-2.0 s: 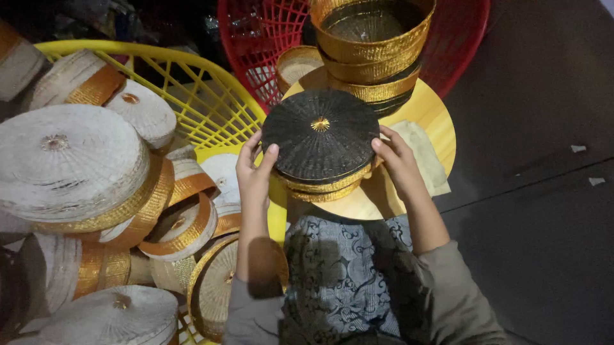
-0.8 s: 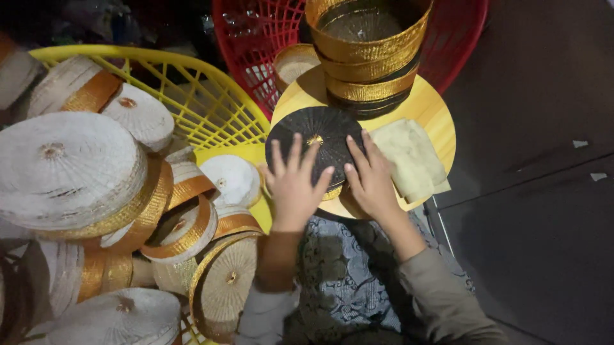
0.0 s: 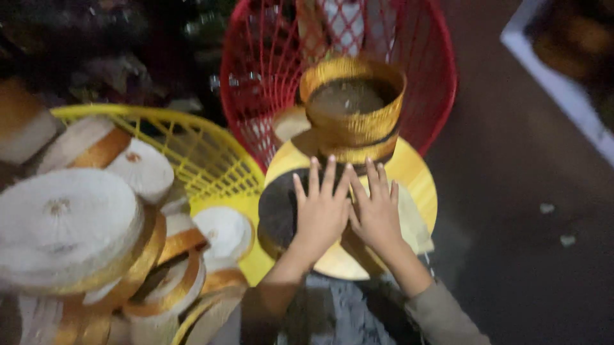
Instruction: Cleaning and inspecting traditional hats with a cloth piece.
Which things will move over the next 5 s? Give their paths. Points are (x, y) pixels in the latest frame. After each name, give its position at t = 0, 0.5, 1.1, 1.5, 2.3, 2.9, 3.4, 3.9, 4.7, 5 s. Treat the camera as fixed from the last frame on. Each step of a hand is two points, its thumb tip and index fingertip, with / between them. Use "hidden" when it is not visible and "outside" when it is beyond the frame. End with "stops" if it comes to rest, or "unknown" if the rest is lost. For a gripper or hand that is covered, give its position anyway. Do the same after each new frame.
black woven hat with orange-gold band: (352, 99) (352, 99) (347, 105) (352, 87) (352, 203) (394, 245) (392, 237) (381, 238) (374, 240) (373, 215)
pale yellow cloth: (413, 222) (413, 222) (413, 222) (413, 222) (405, 206) (436, 198) (415, 223) (395, 207) (387, 206) (390, 220)
left hand: (348, 203)/(348, 167) (357, 145)/(361, 117) (351, 146)/(358, 131) (345, 139)/(355, 119) (333, 236)/(322, 215) (378, 239)/(361, 203) (385, 238)/(378, 205) (373, 238)/(371, 212) (365, 238)/(365, 206) (371, 234)/(370, 198)
right hand: (348, 204)/(351, 167) (352, 177)/(363, 139) (353, 180)/(360, 146) (359, 181)/(367, 145) (376, 228)/(383, 202) (452, 216)/(456, 189) (393, 274)/(410, 237) (383, 237)/(396, 201) (375, 241)/(387, 203) (383, 264)/(380, 222)

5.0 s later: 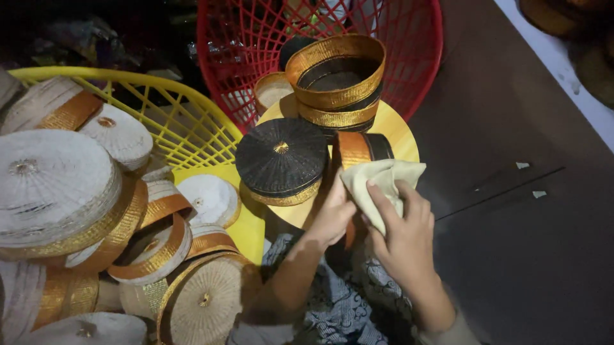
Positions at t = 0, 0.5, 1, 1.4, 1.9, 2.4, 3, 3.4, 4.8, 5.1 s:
black woven hat with orange-gold band: (364, 180) (372, 182) (375, 194) (378, 196) (382, 185) (383, 187) (379, 191) (376, 196) (369, 203) (365, 211)
pale yellow cloth: (380, 186) (382, 190) (392, 189) (392, 202) (397, 195) (403, 200) (398, 204) (404, 200) (381, 207) (408, 195)
left hand: (362, 201)/(361, 167) (364, 210)/(369, 184) (373, 225)/(378, 189) (378, 218)/(380, 176) (378, 221)/(378, 190) (381, 230)/(375, 197) (364, 227)/(365, 193) (358, 236)/(362, 204) (361, 208)/(359, 173) (359, 215)/(360, 179)
right hand: (374, 228)/(371, 187) (352, 225)/(369, 192) (387, 198)/(395, 168) (384, 213)/(388, 186) (396, 213)/(400, 185) (401, 210)/(405, 189) (397, 210)/(399, 190) (403, 204)/(404, 184) (380, 216)/(379, 192) (410, 197)/(409, 175)

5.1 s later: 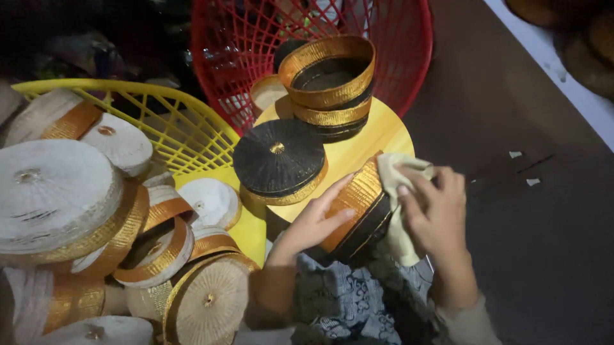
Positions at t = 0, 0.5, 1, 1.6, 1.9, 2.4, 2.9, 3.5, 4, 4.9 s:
black woven hat with orange-gold band: (359, 207) (361, 204) (357, 193) (362, 180) (382, 182) (385, 177) (379, 181) (374, 188) (370, 198) (366, 213)
pale yellow cloth: (400, 190) (386, 198) (360, 204) (417, 196) (395, 198) (371, 208) (367, 205) (358, 211) (390, 200) (382, 210)
left hand: (353, 211)/(353, 176) (353, 201)/(349, 170) (338, 197)/(334, 168) (347, 219)/(354, 199) (361, 227)/(365, 204) (357, 218)/(363, 197) (358, 213)/(362, 195) (347, 222)/(346, 190) (353, 220)/(353, 194) (360, 239)/(362, 201)
right hand: (402, 192)/(400, 170) (388, 205)/(386, 184) (361, 227)/(355, 202) (419, 202)/(418, 179) (399, 218)/(393, 192) (375, 230)/(366, 204) (367, 233)/(359, 201) (362, 242)/(352, 207) (389, 211)/(388, 189) (385, 227)/(379, 204)

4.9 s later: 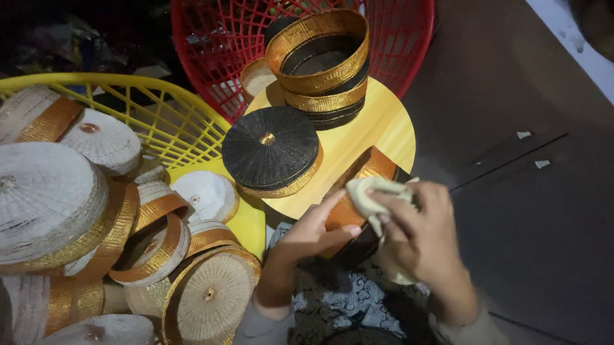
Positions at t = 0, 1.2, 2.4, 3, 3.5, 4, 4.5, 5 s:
black woven hat with orange-gold band: (363, 204) (359, 211) (358, 172) (354, 176) (354, 191) (355, 195) (361, 189) (363, 194)
pale yellow cloth: (378, 202) (382, 205) (358, 201) (359, 197) (394, 181) (402, 179) (372, 191) (361, 198)
left hand: (357, 231)/(358, 191) (363, 225)/(367, 189) (342, 211)/(338, 179) (340, 203)/(330, 172) (338, 211)/(330, 175) (336, 217)/(331, 181) (343, 198)/(339, 169) (327, 189)/(326, 165)
right hand: (382, 219)/(374, 196) (388, 229)/(377, 203) (365, 228)/(350, 200) (360, 224)/(350, 197) (394, 198)/(391, 176) (402, 191)/(399, 169) (377, 213)/(370, 191) (367, 225)/(355, 201)

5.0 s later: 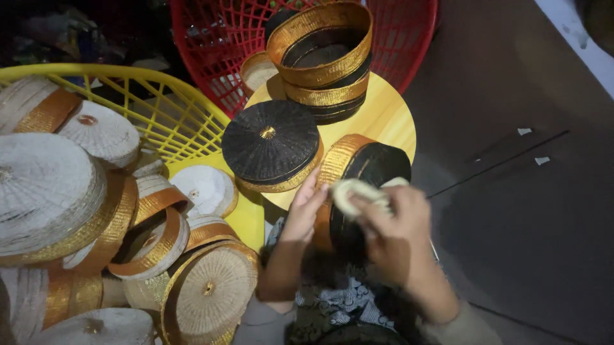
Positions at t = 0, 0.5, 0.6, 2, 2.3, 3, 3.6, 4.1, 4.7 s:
black woven hat with orange-gold band: (362, 193) (361, 196) (362, 195) (362, 186) (364, 181) (364, 176) stops
pale yellow cloth: (360, 196) (397, 175) (396, 176) (372, 189) (352, 209) (354, 207) (341, 212) (345, 210) (418, 181)
left hand: (326, 187)/(325, 164) (325, 189)/(313, 166) (339, 204)/(311, 170) (331, 199)/(317, 171) (328, 193)/(317, 169) (335, 193)/(318, 163) (327, 184)/(317, 163) (327, 183)/(319, 164) (336, 190)/(314, 165)
right hand: (366, 223)/(354, 200) (397, 177)/(395, 158) (394, 176)/(395, 156) (373, 208)/(367, 186) (361, 234)/(345, 212) (364, 234)/(348, 208) (357, 237)/(332, 213) (358, 238)/(336, 208) (420, 201)/(416, 177)

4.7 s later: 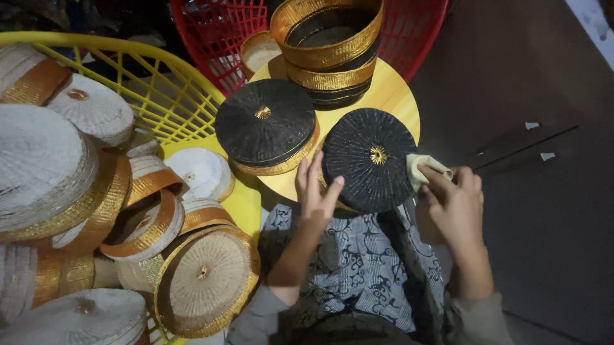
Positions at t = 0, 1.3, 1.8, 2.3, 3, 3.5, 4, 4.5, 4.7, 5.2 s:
black woven hat with orange-gold band: (369, 160) (365, 161) (363, 159) (361, 157) (355, 153) (351, 155) (351, 155) (351, 154) (351, 154) (356, 156)
pale yellow cloth: (425, 172) (420, 177) (399, 187) (391, 191) (403, 150) (390, 178) (395, 146) (396, 141) (400, 160) (394, 197)
left hand: (342, 178)/(319, 153) (368, 215)/(370, 192) (374, 212)/(373, 191) (364, 214)/(367, 191) (378, 206)/(369, 171) (379, 206)/(368, 156) (377, 206)/(370, 161) (370, 206)/(373, 165) (347, 203)/(368, 183) (349, 209)/(362, 183)
right hand: (425, 192)/(423, 168) (417, 192)/(416, 170) (398, 205)/(393, 183) (392, 203)/(387, 180) (404, 163)/(400, 143) (391, 196)/(385, 174) (395, 163)/(392, 141) (397, 148)/(393, 133) (404, 148)/(404, 131) (406, 178)/(416, 159)

